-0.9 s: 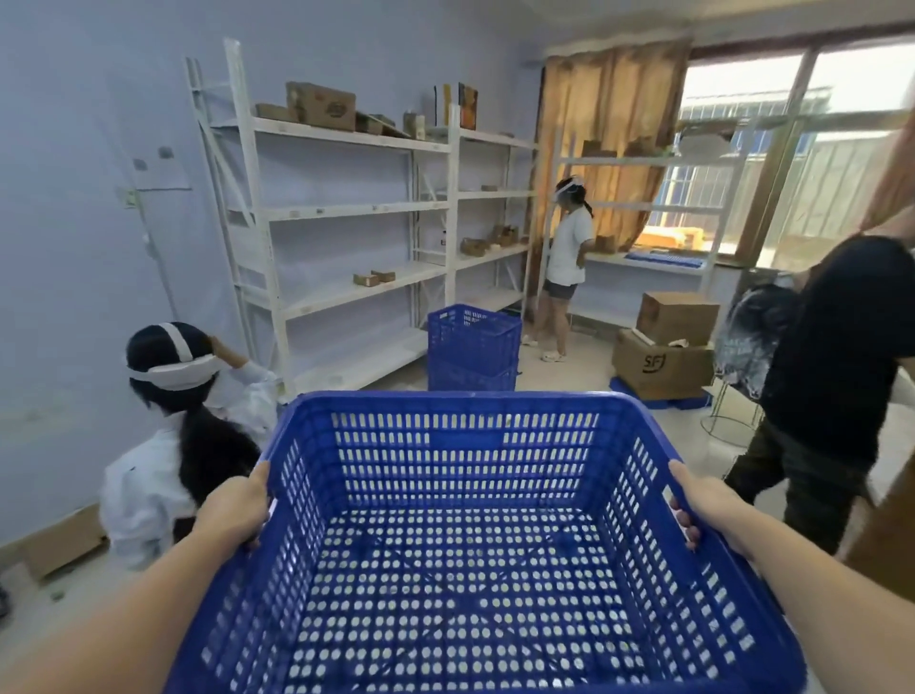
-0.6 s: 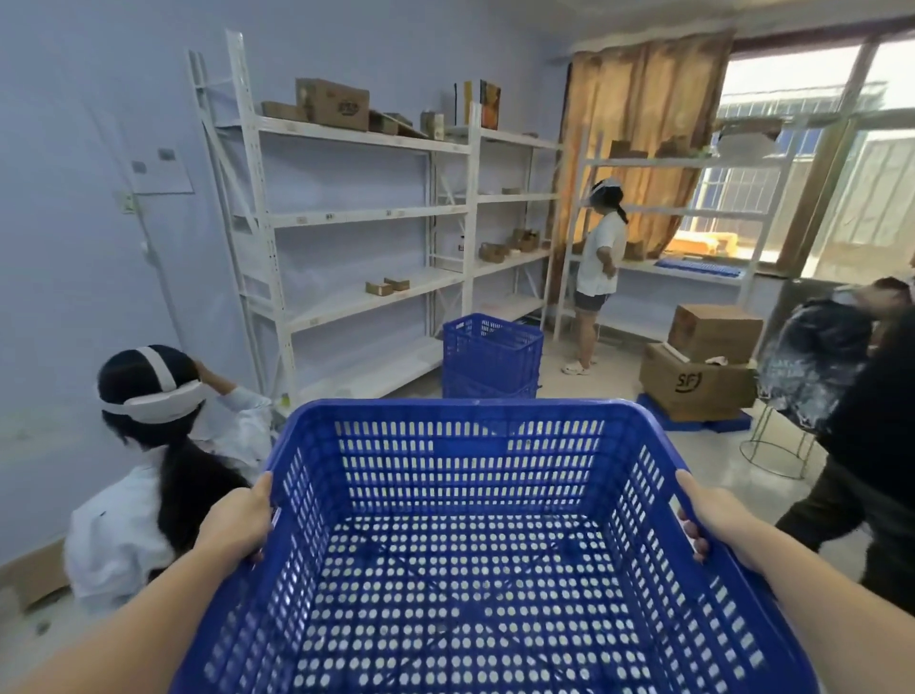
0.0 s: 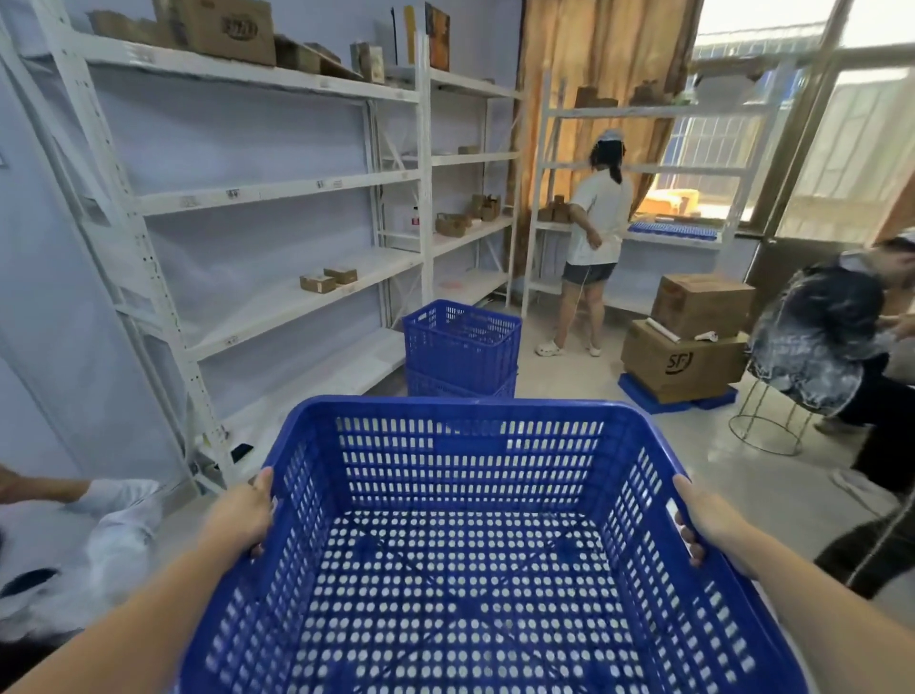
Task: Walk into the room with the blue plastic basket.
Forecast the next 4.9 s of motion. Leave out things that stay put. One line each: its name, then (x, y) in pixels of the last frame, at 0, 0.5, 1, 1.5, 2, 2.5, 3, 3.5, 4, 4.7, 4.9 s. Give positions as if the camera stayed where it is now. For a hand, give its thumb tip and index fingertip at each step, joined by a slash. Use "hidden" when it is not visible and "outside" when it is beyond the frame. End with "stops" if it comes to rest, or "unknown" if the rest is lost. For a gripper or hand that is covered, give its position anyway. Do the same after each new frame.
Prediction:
blue plastic basket: (472, 561) (465, 400) (427, 331) (431, 297) (441, 279) (446, 277) (453, 277) (460, 276) stops
left hand: (268, 465)/(271, 523) (342, 350)/(346, 381) (340, 299)/(342, 317) (370, 264)/(372, 272) (397, 252)/(396, 262) (412, 252)/(409, 261) (420, 253)/(417, 265) stops
right hand: (674, 478)/(682, 527) (590, 358)/(592, 384) (518, 305)/(518, 323) (508, 282)/(504, 294) (509, 272)/(501, 282) (502, 276)/(494, 288) (510, 274)/(502, 285) (516, 270)/(510, 282) stops

